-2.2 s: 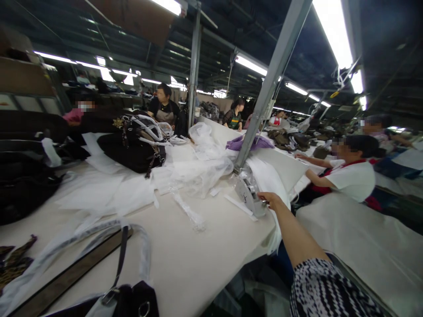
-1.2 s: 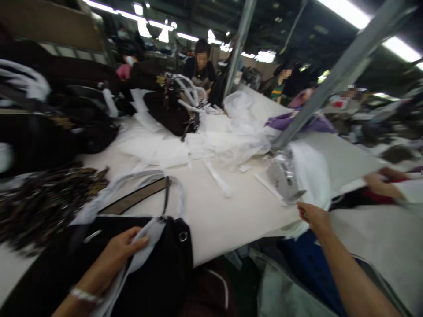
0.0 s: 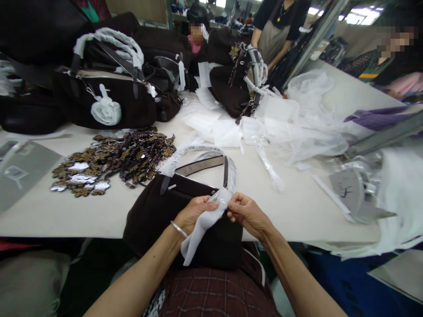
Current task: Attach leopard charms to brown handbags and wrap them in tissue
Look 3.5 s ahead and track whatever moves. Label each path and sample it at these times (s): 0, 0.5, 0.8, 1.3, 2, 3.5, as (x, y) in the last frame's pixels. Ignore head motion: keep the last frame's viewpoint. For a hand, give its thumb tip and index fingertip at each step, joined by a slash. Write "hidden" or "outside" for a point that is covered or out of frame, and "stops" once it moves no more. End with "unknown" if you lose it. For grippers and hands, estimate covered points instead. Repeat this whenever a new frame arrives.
white tissue wrapped around a charm: (205, 225) (205, 222) (201, 227) (201, 223) (194, 240) (189, 225)
left hand: (222, 204)/(221, 204) (220, 203)/(215, 203) (219, 202)/(213, 200) (220, 202)/(215, 201) (203, 203)/(206, 206) (184, 233)/(182, 222)
right hand: (229, 204)/(233, 205) (228, 198)/(225, 184) (220, 197)/(207, 191) (229, 196)/(217, 184) (212, 216)/(201, 218) (203, 224)/(190, 215)

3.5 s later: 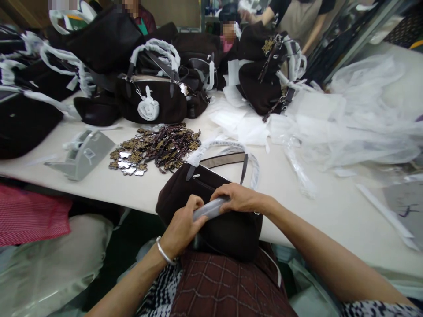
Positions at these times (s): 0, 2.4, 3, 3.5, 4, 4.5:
white tissue wrapped around a charm: (210, 210) (224, 216) (216, 213) (208, 228) (219, 222) (219, 220)
left hand: (205, 216)/(204, 206) (226, 226)/(217, 216) (216, 222)/(215, 216) (213, 221)/(216, 213) (219, 225)/(217, 206) (218, 219)/(218, 208)
right hand: (222, 212)/(212, 202) (302, 225)/(292, 207) (217, 209)/(229, 215) (223, 221)/(214, 208) (255, 200)/(248, 208) (246, 212)/(248, 213)

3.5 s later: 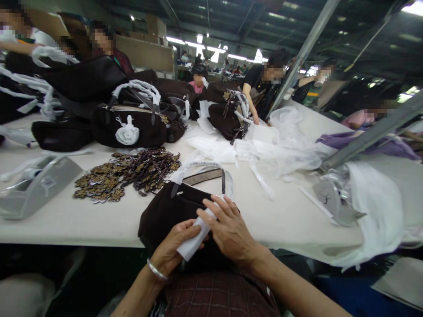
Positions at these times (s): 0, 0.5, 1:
white tissue wrapped around a charm: (197, 236) (206, 230) (206, 228)
right hand: (210, 226)/(201, 216) (232, 204)/(228, 213) (227, 217)/(229, 218)

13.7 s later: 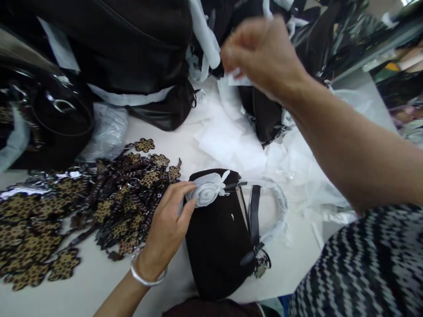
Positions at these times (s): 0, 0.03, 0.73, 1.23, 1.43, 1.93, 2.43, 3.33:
dark brown handbag with white coiled strap: (218, 238) (219, 239) (224, 270) stops
leopard flower charm with cord: (262, 264) (262, 264) outside outside outside outside outside outside
left hand: (193, 199)/(197, 187) (194, 205)/(198, 192) outside/(263, 313) (279, 308)/(268, 298) (279, 313)/(265, 300) outside/(252, 313) outside/(239, 315) outside

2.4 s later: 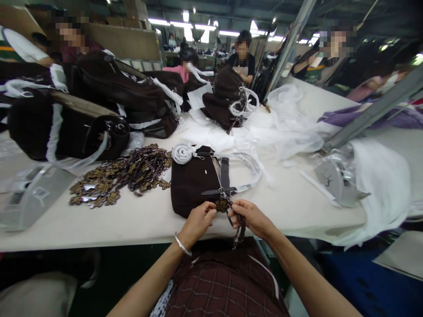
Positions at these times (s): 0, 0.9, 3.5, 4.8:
leopard flower charm with cord: (223, 206) (219, 225) (211, 206) (203, 216)
white tissue sheet: hidden hidden (262, 111) (204, 258)
left hand: (216, 211)/(217, 210) (215, 211)/(213, 211) (217, 207)/(213, 213) (209, 208)/(206, 211)
right hand: (232, 205)/(233, 208) (230, 217)/(228, 215) (273, 83)/(271, 85) (218, 222)/(214, 218)

